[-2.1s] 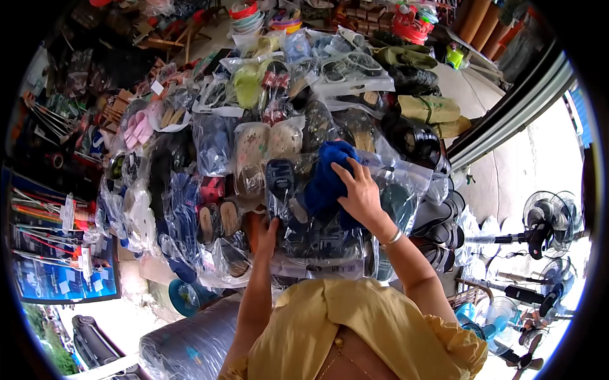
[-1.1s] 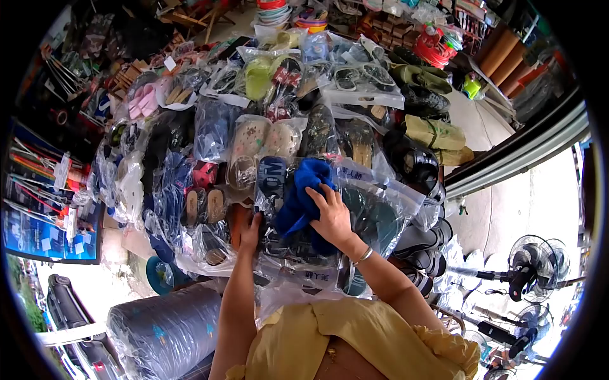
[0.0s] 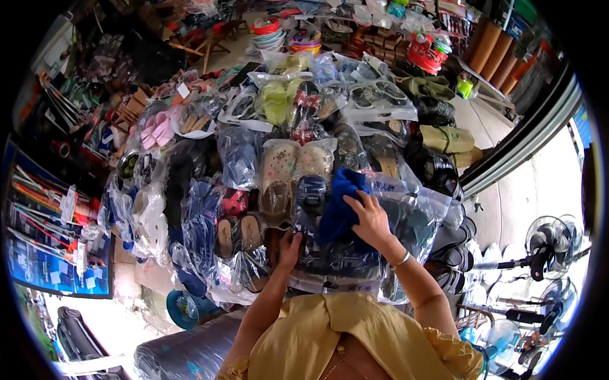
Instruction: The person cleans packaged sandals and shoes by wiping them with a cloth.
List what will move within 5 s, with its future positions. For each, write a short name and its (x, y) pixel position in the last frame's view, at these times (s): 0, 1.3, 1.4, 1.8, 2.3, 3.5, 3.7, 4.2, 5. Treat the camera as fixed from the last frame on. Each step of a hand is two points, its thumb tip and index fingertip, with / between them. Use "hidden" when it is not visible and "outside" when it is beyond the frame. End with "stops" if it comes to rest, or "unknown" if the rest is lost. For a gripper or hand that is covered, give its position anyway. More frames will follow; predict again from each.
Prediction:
blue cloth: (341, 205) (326, 198) (325, 191) (321, 191) (305, 208) (309, 214) (313, 213) (331, 223) (322, 232)
right hand: (357, 224)/(345, 196) (341, 213)/(333, 182) (340, 214)/(329, 183) (336, 212)/(325, 180) (321, 225)/(303, 201) (325, 233)/(307, 206) (329, 232)/(314, 205) (344, 243)/(327, 221) (336, 251)/(320, 233)

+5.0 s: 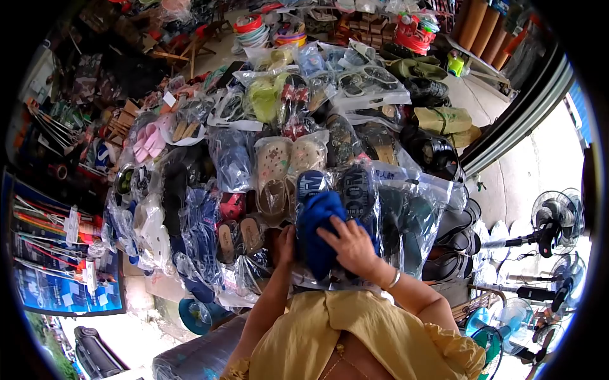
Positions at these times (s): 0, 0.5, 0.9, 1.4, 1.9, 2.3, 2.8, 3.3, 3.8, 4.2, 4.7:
blue cloth: (322, 229) (363, 206) (369, 206) (365, 212) (361, 206) (356, 200) (352, 191) (335, 191) (318, 209) (312, 212) (307, 203)
right hand: (338, 246)/(319, 230) (373, 231)/(364, 199) (383, 229)/(378, 194) (378, 232)/(371, 201) (372, 218)/(367, 186) (368, 214)/(363, 183) (365, 200)/(361, 168) (350, 211)/(339, 179) (336, 225)/(318, 199) (329, 229)/(309, 204) (324, 220)/(307, 191)

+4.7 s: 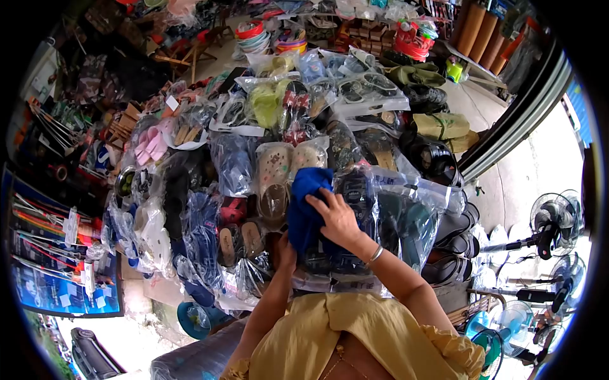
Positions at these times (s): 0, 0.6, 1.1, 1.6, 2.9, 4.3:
blue cloth: (308, 207) (308, 202) (306, 215) (314, 207) (327, 203) (347, 217)
right hand: (324, 224)/(308, 195) (325, 220)/(307, 190) (324, 232)/(303, 206) (332, 223)/(318, 194) (344, 222)/(333, 190) (364, 232)/(356, 199)

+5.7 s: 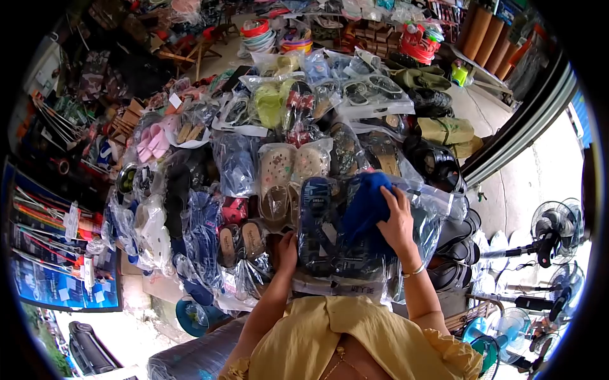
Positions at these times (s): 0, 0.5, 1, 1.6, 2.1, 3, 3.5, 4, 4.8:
blue cloth: (366, 209) (366, 209) (353, 224) (356, 212) (362, 211) (361, 234) (369, 215) (373, 213) (369, 217)
right hand: (380, 221)/(383, 187) (381, 224)/(380, 190) (370, 237)/(362, 205) (371, 228)/(368, 195) (376, 228)/(374, 194) (378, 247)/(368, 216) (383, 235)/(380, 202) (390, 227)/(392, 193) (383, 231)/(384, 197)

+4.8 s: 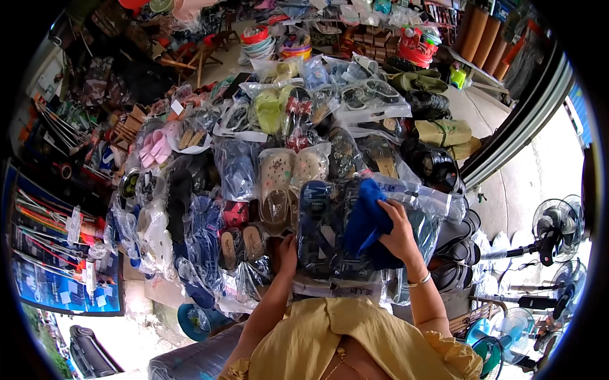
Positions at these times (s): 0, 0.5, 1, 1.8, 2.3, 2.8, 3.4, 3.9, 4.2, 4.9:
blue cloth: (367, 218) (364, 221) (362, 220) (350, 218) (352, 212) (341, 234) (344, 221) (350, 209) (337, 211) (320, 215)
right hand: (381, 232)/(381, 199) (381, 233)/(376, 200) (377, 236)/(371, 204) (366, 232)/(358, 200) (366, 231)/(357, 198) (358, 246)/(346, 213) (363, 236)/(353, 204) (364, 229)/(355, 197) (356, 225)/(346, 195) (341, 234)/(326, 207)

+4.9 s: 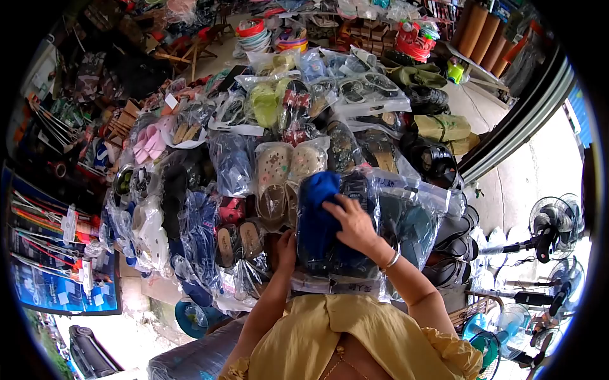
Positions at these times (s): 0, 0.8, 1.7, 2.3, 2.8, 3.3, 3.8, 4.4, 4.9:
blue cloth: (319, 211) (355, 211) (490, 149) (411, 183) (412, 182) (406, 192) (408, 189) (411, 186) (406, 199)
right hand: (341, 230)/(325, 202) (375, 218)/(366, 190) (502, 140)/(507, 125) (369, 196)/(368, 180) (372, 194)/(367, 172) (363, 215)/(355, 199) (370, 210)/(364, 192) (371, 209)/(366, 191) (364, 234)/(351, 220)

